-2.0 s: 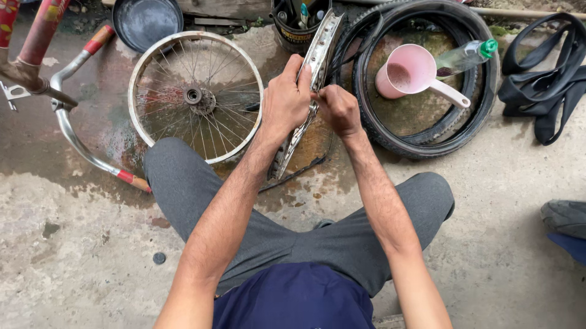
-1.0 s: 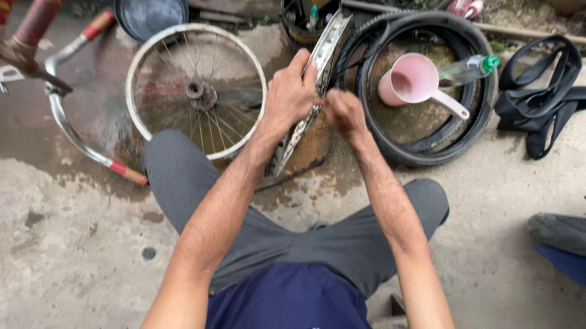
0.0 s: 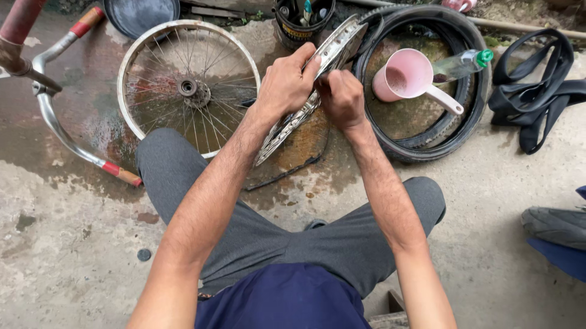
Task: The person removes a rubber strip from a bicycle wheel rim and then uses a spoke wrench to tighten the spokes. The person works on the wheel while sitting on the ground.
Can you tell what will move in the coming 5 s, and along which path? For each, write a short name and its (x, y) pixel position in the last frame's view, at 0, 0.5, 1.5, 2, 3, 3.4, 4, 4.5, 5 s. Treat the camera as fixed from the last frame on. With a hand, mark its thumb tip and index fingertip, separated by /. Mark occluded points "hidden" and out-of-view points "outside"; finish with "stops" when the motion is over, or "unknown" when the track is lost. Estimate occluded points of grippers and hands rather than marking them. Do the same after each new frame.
small piece of sandpaper: hidden (326, 86) (318, 106) (318, 94) hidden hidden hidden hidden hidden
right hand: (319, 84)/(328, 93) (312, 91)/(329, 97) (309, 103)/(325, 109) (316, 96)/(315, 86) (326, 100)/(325, 89) (322, 101)/(323, 88) (324, 95)/(324, 84) (324, 92)/(315, 86) (324, 94)/(313, 91)

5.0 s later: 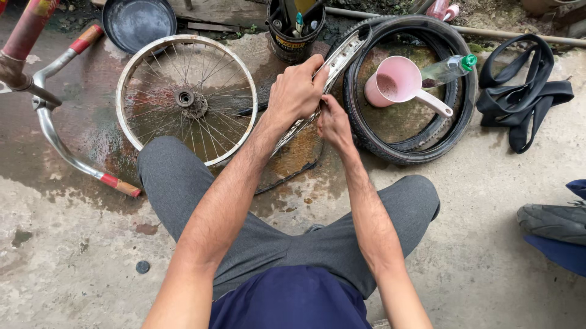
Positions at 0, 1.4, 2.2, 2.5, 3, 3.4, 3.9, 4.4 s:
silver spoked bicycle wheel with slim hub: (312, 101) (302, 112) (299, 112) (303, 110) (306, 117) (308, 106) (312, 102) (310, 101)
small piece of sandpaper: hidden (314, 102) (309, 102) (316, 110) (323, 113) (320, 119) (317, 126) (342, 98)
left hand: (324, 67)/(321, 71) (317, 80)/(313, 83) (310, 74)/(307, 72) (319, 78)/(310, 82) (318, 105)/(313, 113) (305, 84)/(305, 100) (316, 83)/(310, 104) (313, 73)/(309, 93)
right hand: (323, 101)/(313, 98) (311, 104)/(310, 99) (310, 102)/(313, 95) (315, 110)/(317, 101) (329, 115)/(328, 110) (321, 121)/(324, 96) (312, 124)/(319, 99) (335, 95)/(342, 87)

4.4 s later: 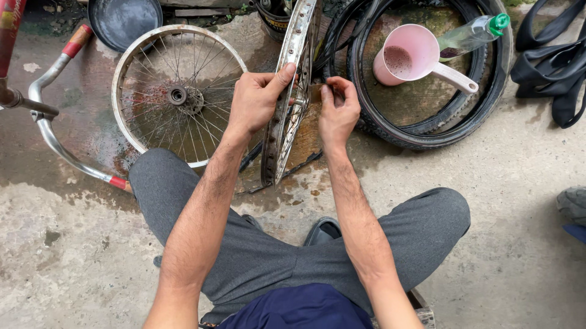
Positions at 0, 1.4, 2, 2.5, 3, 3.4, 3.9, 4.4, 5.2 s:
silver spoked bicycle wheel with slim hub: (293, 97) (283, 99) (283, 103) (279, 105) (277, 104) (276, 107) (275, 109) (274, 112) (267, 113)
small piece of sandpaper: (331, 90) (296, 86) (295, 90) (290, 91) (283, 88) (284, 92) (283, 92) (281, 93) (280, 96)
left hand: (292, 68)/(292, 88) (282, 73)/(281, 74) (275, 69)/(276, 64) (269, 70)/(271, 69) (268, 66)/(267, 68) (265, 66)/(265, 71) (265, 69)/(266, 76) (259, 72)/(260, 83) (260, 70)/(263, 72)
right hand: (323, 87)/(330, 78) (294, 87)/(300, 77) (294, 92)/(303, 87) (289, 95)/(296, 87) (283, 89)/(293, 82) (283, 94)/(293, 89) (284, 95)/(290, 90) (281, 93)/(288, 88) (279, 95)/(287, 93)

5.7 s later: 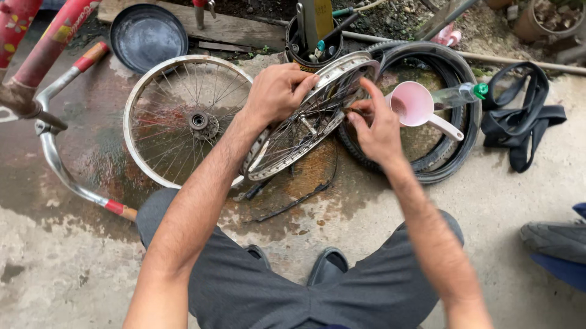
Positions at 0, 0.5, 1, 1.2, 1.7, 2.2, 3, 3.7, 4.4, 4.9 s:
silver spoked bicycle wheel with slim hub: (308, 119) (303, 120) (290, 128) (305, 137) (322, 135) (325, 143) (320, 151) (317, 155) stops
small piece of sandpaper: (349, 111) (358, 116) (367, 120) (370, 121) (407, 133) hidden hidden hidden hidden hidden
left hand: (315, 79)/(313, 79) (316, 85)/(313, 81) (307, 120)/(303, 115) (315, 116)/(310, 111) (345, 129)/(348, 117) (357, 129)/(354, 125) (346, 149)/(342, 149) (334, 159)/(331, 154) stops
right hand: (352, 116)/(364, 81) (355, 97)/(351, 62) (337, 107)/(331, 62) (370, 120)/(360, 84) (412, 134)/(404, 128) (393, 142)/(387, 140) (369, 131)/(361, 122) (359, 145)/(349, 140) (353, 147)/(341, 138) (362, 136)/(356, 126)

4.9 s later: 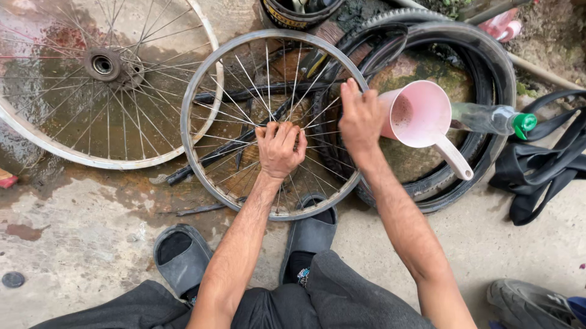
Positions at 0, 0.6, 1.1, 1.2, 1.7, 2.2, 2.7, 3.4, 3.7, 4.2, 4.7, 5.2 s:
silver spoked bicycle wheel with slim hub: (277, 125) (286, 132) (290, 132) (292, 133) (293, 132) (292, 130) (286, 131) (286, 127) (287, 127) (286, 128) (298, 126) (308, 120)
small piece of sandpaper: hidden hidden hidden hidden hidden hidden hidden hidden hidden hidden (371, 112) (367, 88)
left hand: (302, 133)/(296, 131) (305, 135)/(301, 132) (309, 137)/(304, 135) (310, 136)/(305, 135) (310, 138)/(305, 134) (310, 138)/(304, 136) (307, 137)/(302, 138) (307, 133)/(302, 133) (308, 132)/(302, 131) (306, 134)/(300, 133) (352, 107)/(352, 93) (359, 91)/(358, 84)
right hand: (343, 111)/(337, 95) (341, 117)/(334, 104) (351, 112)/(344, 106) (336, 128)/(329, 124) (322, 135)/(321, 132) (336, 124)/(331, 122) (336, 120)/(331, 120) (357, 103)/(349, 95) (344, 113)/(341, 101) (350, 113)/(349, 97) (375, 111)/(370, 105) (379, 87)/(376, 88)

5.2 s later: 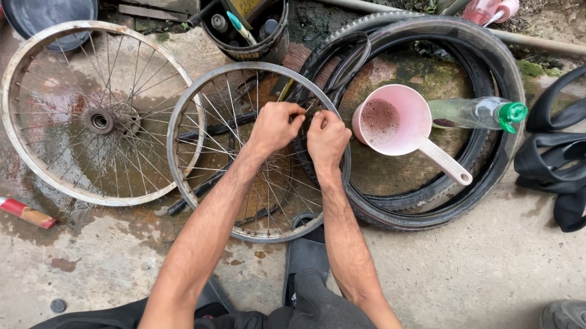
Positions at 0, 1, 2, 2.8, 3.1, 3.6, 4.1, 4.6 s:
silver spoked bicycle wheel with slim hub: (259, 152) (259, 168) (256, 164) (257, 166) (257, 166) (255, 166) stops
small piece of sandpaper: (309, 113) (302, 136) (306, 126) (305, 128) (309, 125) (305, 124) stops
left hand: (302, 117)/(302, 112) (297, 140)/(300, 132) (296, 140)/(298, 132) (295, 135)/(297, 131) (291, 134)/(295, 132) (291, 135)/(293, 133) (287, 131)/(290, 136) (287, 130)/(292, 127)
right hand: (318, 111)/(320, 112) (308, 124)/(309, 122) (311, 119)/(312, 122) (310, 124)/(309, 125) (310, 121)/(310, 123) (308, 119)/(309, 124) (295, 133)/(295, 135) (308, 114)/(308, 112)

